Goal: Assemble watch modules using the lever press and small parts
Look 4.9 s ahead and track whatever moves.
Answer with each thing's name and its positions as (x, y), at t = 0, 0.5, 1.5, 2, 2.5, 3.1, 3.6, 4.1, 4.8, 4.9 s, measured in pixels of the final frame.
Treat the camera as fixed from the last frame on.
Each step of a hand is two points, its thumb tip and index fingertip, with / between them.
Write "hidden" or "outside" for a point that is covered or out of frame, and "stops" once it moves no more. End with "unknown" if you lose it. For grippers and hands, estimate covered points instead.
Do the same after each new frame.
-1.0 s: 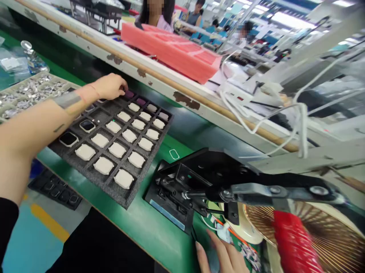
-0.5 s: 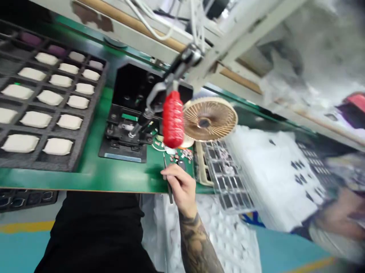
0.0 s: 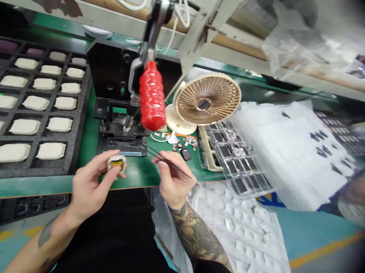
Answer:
black tweezers: (171, 165) (156, 169) (163, 167) (162, 160) (165, 167) (305, 170) (161, 161) stops
purple-backed watch module with yellow battery: (117, 163) (125, 162) (122, 160) (125, 160) (122, 156) (130, 167) (135, 172) (137, 164) (129, 166) (128, 167)
left hand: (117, 171)/(117, 154) (129, 168)/(129, 151) (119, 159)/(123, 146) (120, 158)/(126, 148) (119, 153)/(121, 147) (133, 170)/(129, 157) (138, 173)/(136, 162) (139, 163)/(137, 163) (132, 170)/(129, 163) (132, 169)/(128, 163)
right hand: (159, 161)/(159, 154) (140, 166)/(138, 162) (154, 165)/(152, 160) (152, 160)/(152, 155) (162, 168)/(158, 169) (289, 152)/(283, 144) (217, 153)/(208, 145) (241, 150)/(235, 150) (249, 152)/(241, 149) (242, 152)/(237, 145)

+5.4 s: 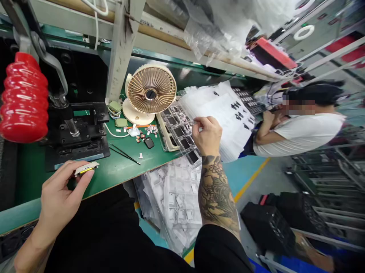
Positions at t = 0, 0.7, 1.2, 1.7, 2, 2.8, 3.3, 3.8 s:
purple-backed watch module with yellow battery: (86, 168) (94, 173) (95, 173) (96, 173) (96, 172) (97, 168) (91, 171) (95, 173)
small watch screen panel: (198, 125) (145, 144) (185, 132) (205, 130) (149, 150) (122, 158) (98, 165) (100, 167)
left hand: (92, 172)/(90, 165) (97, 174)/(99, 171) (98, 176)/(98, 169) (98, 177)/(100, 169) (99, 174)/(100, 168) (99, 168)/(100, 167) (92, 169)/(98, 169) (95, 172)/(99, 173)
right hand: (197, 124)/(191, 121) (149, 147)/(146, 145) (187, 133)/(184, 130) (204, 134)/(199, 129) (151, 154)/(145, 151) (146, 154)/(137, 153) (100, 162)/(98, 165) (96, 167)/(100, 169)

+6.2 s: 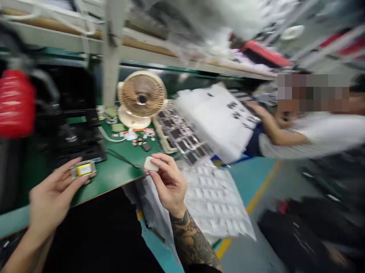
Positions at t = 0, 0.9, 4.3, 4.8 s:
small watch screen panel: (152, 164) (84, 168) hidden hidden
right hand: (153, 172)/(152, 162) (85, 168)/(85, 167) unknown

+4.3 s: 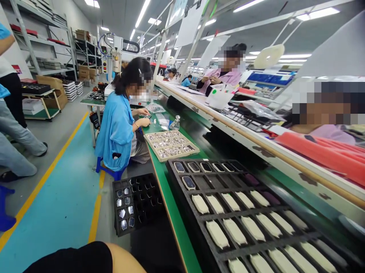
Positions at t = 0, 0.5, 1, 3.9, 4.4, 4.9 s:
purple-backed watch module with yellow battery: hidden hidden outside hidden (266, 201) (266, 201)

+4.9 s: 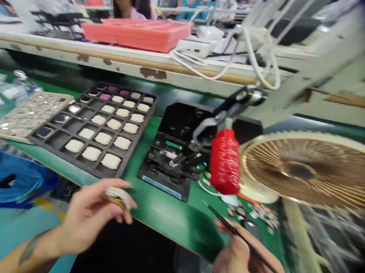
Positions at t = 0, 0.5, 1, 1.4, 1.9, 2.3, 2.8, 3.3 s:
black tweezers: (237, 234) (209, 233) (210, 228) (221, 234) (223, 234) hidden (213, 218) (208, 235)
watch module with yellow battery: (119, 198) (171, 198) (172, 201) (169, 197) (172, 196) (164, 196) (164, 201) (165, 207)
left hand: (122, 191)/(127, 173) (175, 203)/(178, 193) (175, 205)/(179, 192) (174, 202)/(176, 189) (171, 195)/(173, 185) (170, 202)/(168, 186) (170, 209)/(166, 186) (171, 211)/(167, 195)
right hand: (232, 231)/(236, 229) (194, 221)/(196, 218) (196, 218)/(199, 214) (211, 228)/(211, 224) (203, 220)/(202, 217) unknown

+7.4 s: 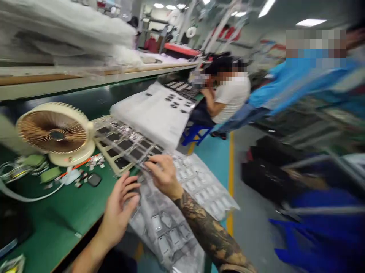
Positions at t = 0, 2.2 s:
left hand: (136, 193)/(128, 174) (87, 253)/(94, 239)

